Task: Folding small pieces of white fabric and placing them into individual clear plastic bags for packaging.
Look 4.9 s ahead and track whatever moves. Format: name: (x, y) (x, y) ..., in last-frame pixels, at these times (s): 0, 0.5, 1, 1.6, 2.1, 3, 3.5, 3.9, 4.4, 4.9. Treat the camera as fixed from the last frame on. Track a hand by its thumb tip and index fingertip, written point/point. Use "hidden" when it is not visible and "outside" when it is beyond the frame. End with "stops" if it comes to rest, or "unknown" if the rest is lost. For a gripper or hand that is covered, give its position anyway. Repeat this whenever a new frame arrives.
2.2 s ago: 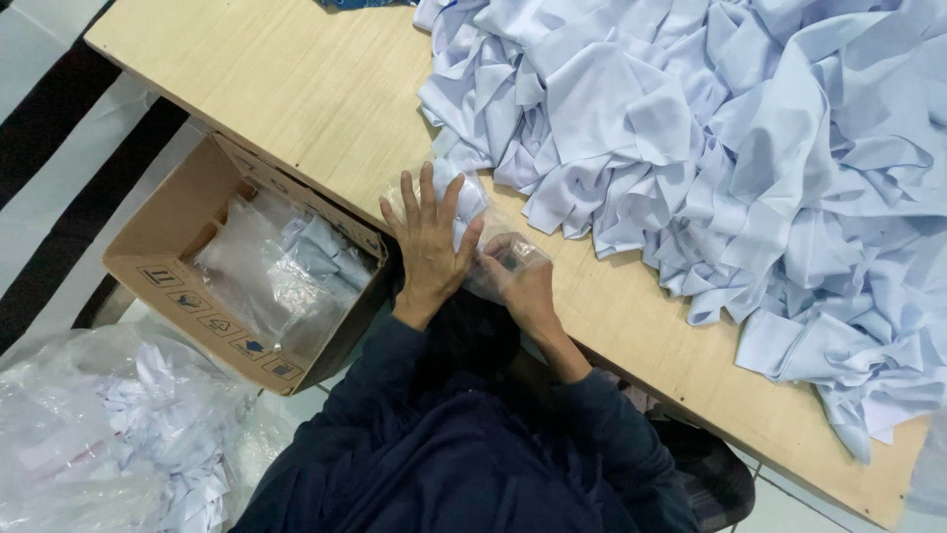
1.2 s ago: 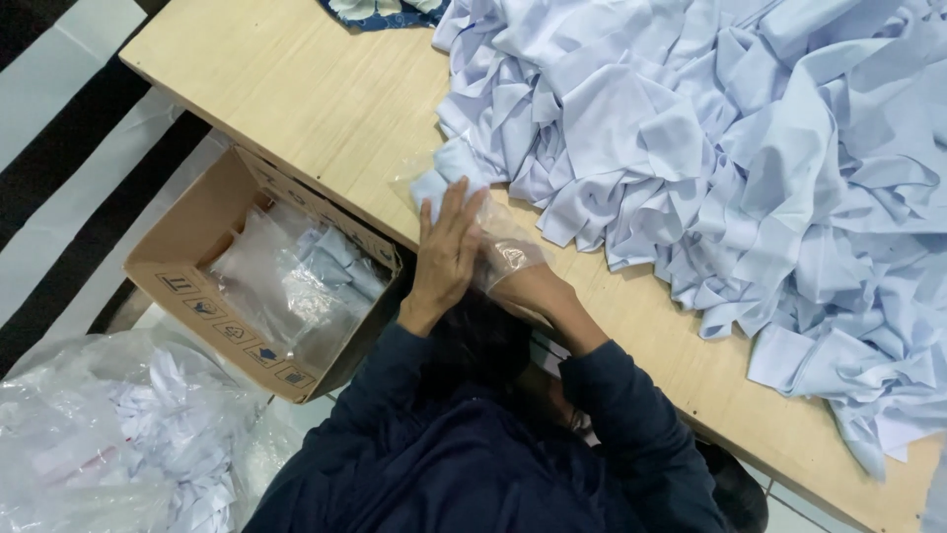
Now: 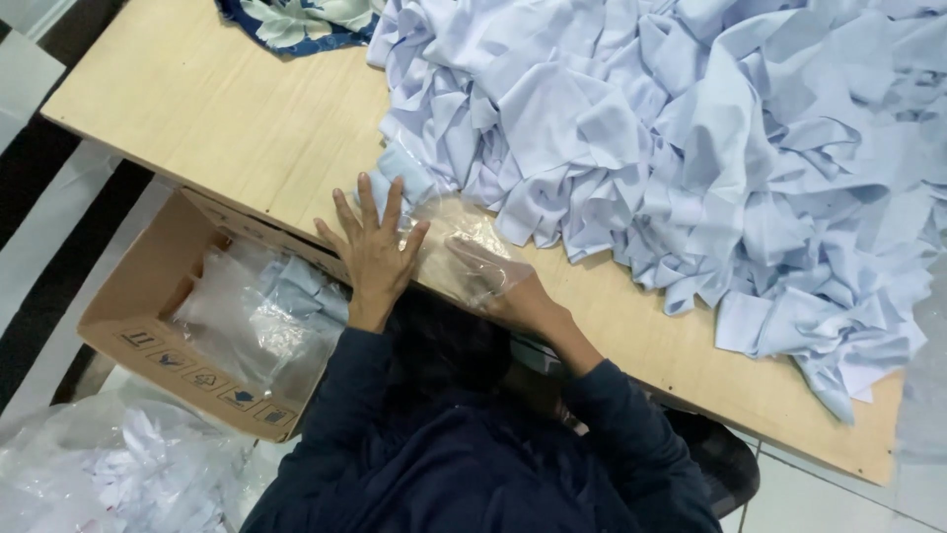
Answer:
clear plastic bag: (448, 232) (446, 229) (523, 234) stops
wide white fabric piece: hidden hidden (847, 292) (838, 250) (921, 338) (870, 334) (870, 335) (851, 337) (706, 361) (685, 363)
left hand: (429, 225)/(400, 183) (423, 214)/(391, 172) (558, 235)/(571, 199) (752, 298)/(785, 279) (816, 253)/(851, 249) (814, 173)/(818, 153) (795, 301)/(857, 277) (788, 304)/(809, 287) (646, 320)/(649, 296) (626, 321)/(638, 293)
right hand: (465, 289)/(451, 248) (574, 319)/(565, 288) (811, 316)/(811, 296) (906, 300)/(913, 289) outside outside outside (940, 361)/outside (798, 429)/(810, 395) (774, 377)/(796, 390)

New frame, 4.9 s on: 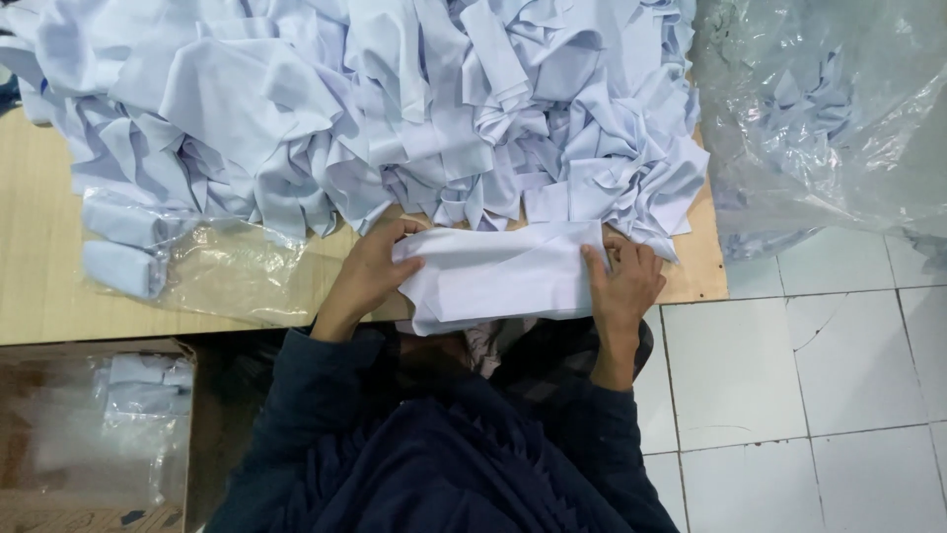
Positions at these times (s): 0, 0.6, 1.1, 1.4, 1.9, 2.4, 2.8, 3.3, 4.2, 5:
wide white fabric piece: (500, 274) (499, 261) (506, 258) (506, 258) (510, 257) (508, 259) (504, 256) (496, 260) (453, 266) (457, 268)
left hand: (421, 265)/(424, 232) (407, 231)/(407, 202) (444, 268)/(434, 264) (440, 265)/(434, 263) (448, 271)/(436, 269) (435, 265)/(423, 270) (417, 266)/(405, 270) (437, 277)/(439, 263) (410, 268)/(409, 234) (419, 323)/(445, 299)
right hand: (581, 244)/(605, 246) (600, 237)/(613, 228) (601, 240)/(611, 220) (600, 240)/(613, 221) (610, 250)/(626, 227) (604, 247)/(622, 226) (599, 251)/(622, 240) (579, 253)/(590, 259) (493, 280)/(489, 272) (498, 308)/(480, 301)

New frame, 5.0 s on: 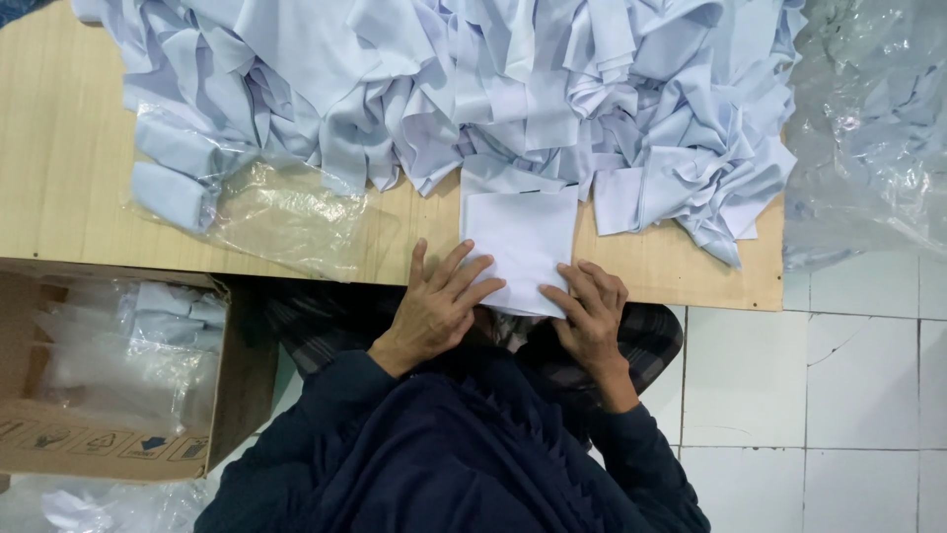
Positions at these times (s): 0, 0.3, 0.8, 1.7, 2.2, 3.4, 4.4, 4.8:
wide white fabric piece: (518, 246) (521, 246) (525, 245) (523, 249) (524, 253) (528, 259) (547, 268) (546, 264)
left hand: (468, 296)/(503, 276) (495, 303)/(502, 280) (492, 277)/(490, 270) (484, 268)/(508, 254) (486, 266)/(508, 252) (496, 257)/(491, 250) (515, 304)/(533, 267) (529, 303)/(546, 256)
right hand: (553, 293)/(538, 284) (551, 296)/(548, 285) (566, 274)/(568, 268) (556, 232)/(575, 218) (568, 254)/(559, 247) (585, 259)/(572, 260) (566, 239)/(585, 239) (553, 227)/(559, 212)

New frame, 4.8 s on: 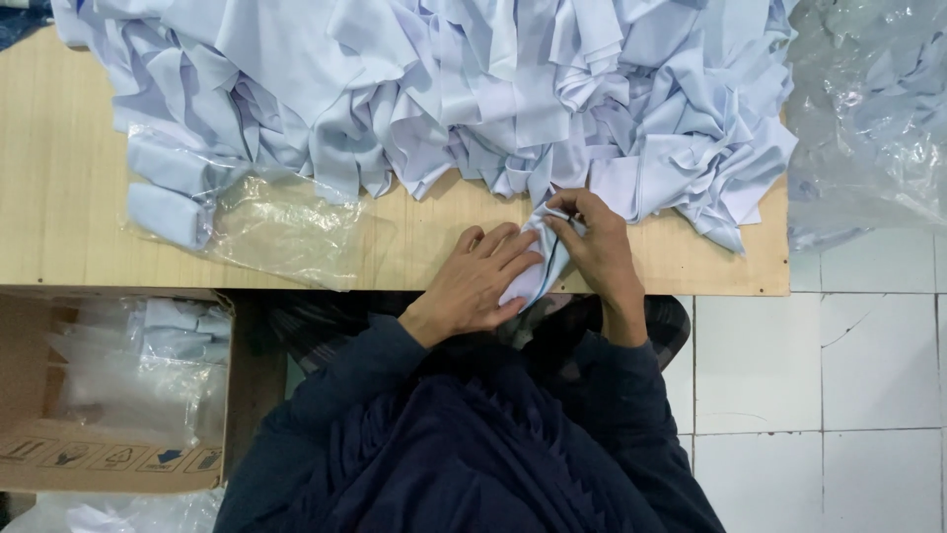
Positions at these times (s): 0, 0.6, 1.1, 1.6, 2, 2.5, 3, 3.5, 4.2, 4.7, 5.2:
wide white fabric piece: (539, 261) (534, 260) (536, 263) (533, 264) (530, 265) (535, 247) (537, 242) (526, 254) (527, 260) (527, 266) (505, 266)
left hand: (523, 300)/(538, 252) (538, 296)/(533, 249) (541, 295)/(531, 253) (538, 287)/(530, 242) (502, 259)/(521, 234) (517, 278)/(520, 263) (533, 283)/(530, 275) (529, 290)/(527, 278) (515, 284)/(519, 264) (515, 286)/(515, 277) (453, 278)/(459, 268)
right hand: (543, 223)/(549, 207) (554, 240)/(545, 203) (554, 245)/(560, 202) (561, 258)/(609, 212) (539, 257)/(555, 213) (540, 233)/(551, 197) (539, 232)/(552, 212) (541, 261)/(529, 255) (541, 283)/(538, 271) (533, 280)/(552, 253) (516, 274)/(520, 254)

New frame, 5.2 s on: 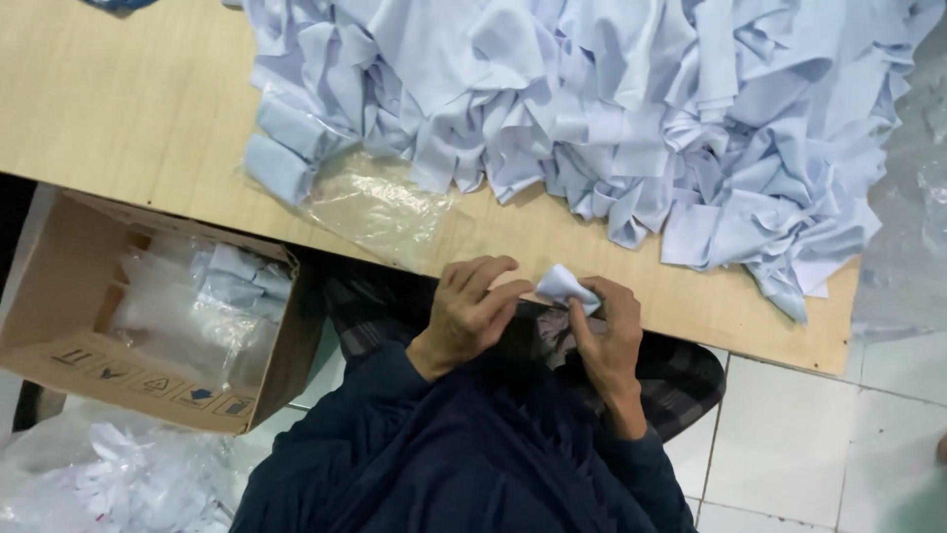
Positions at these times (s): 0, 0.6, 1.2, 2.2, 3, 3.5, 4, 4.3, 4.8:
clear plastic bag: (352, 185) (335, 188) (371, 217) (391, 228) (391, 227) (375, 211) (391, 208) stops
rolled white fabric bundle: (291, 126) (291, 126) (335, 164) (342, 157) stops
wide white fabric piece: (567, 289) (471, 253) (457, 240) (400, 232) (382, 242) (363, 214) (379, 218) stops
curved white fabric piece: (695, 235) (695, 235) (695, 235) (695, 235) (695, 235) (695, 235) (714, 252) (723, 251) (690, 261)
left hand: (520, 289)/(530, 281) (428, 235)/(433, 218) (494, 261)/(507, 248) (438, 249)/(426, 204) (449, 248)/(434, 207) (418, 202)/(409, 169) (646, 283)/(675, 276) (683, 257)/(709, 243) (675, 283)/(691, 242)
right hand: (575, 299)/(584, 281) (487, 263)/(494, 243) (492, 261)/(500, 243) (433, 263)/(425, 243) (476, 278)/(458, 249) (703, 249)/(726, 225) (745, 269)/(753, 252) (727, 249)/(749, 243) (695, 278)/(702, 277)

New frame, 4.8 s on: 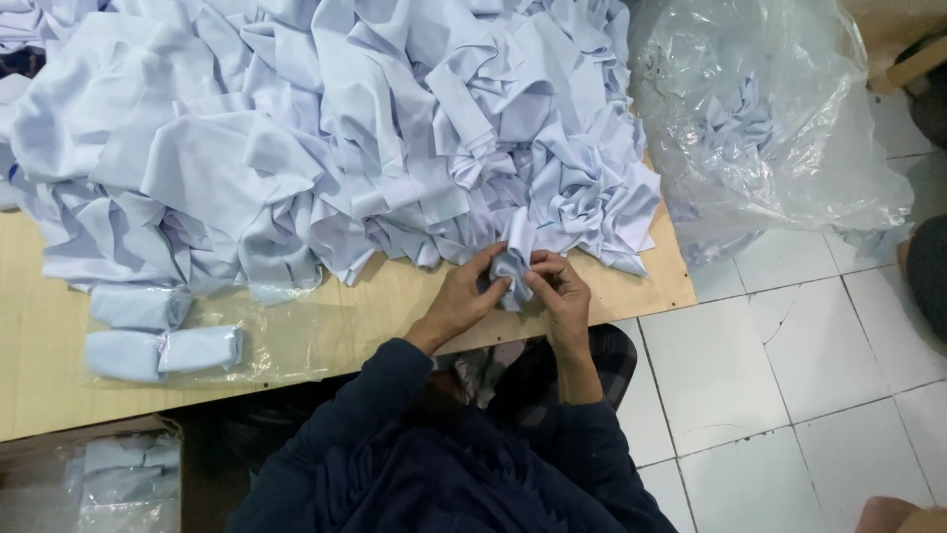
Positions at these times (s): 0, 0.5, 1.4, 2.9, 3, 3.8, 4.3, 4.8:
curved white fabric piece: (515, 261) (530, 277) (502, 297) (494, 300) (496, 299) (511, 303) (500, 306) (500, 320)
left hand: (509, 284)/(506, 246) (489, 270)/(483, 238) (396, 295)/(385, 262) (413, 301)/(407, 270) (415, 300)/(407, 269) (414, 300)/(410, 274) (421, 324)/(418, 294) (424, 360)/(426, 343)
right hand: (523, 273)/(528, 270) (570, 265)/(589, 242) (568, 276)/(566, 247) (541, 257)/(547, 249) (561, 260)/(586, 258) (610, 286)/(606, 277) (563, 315)/(569, 294) (583, 327)/(577, 317)

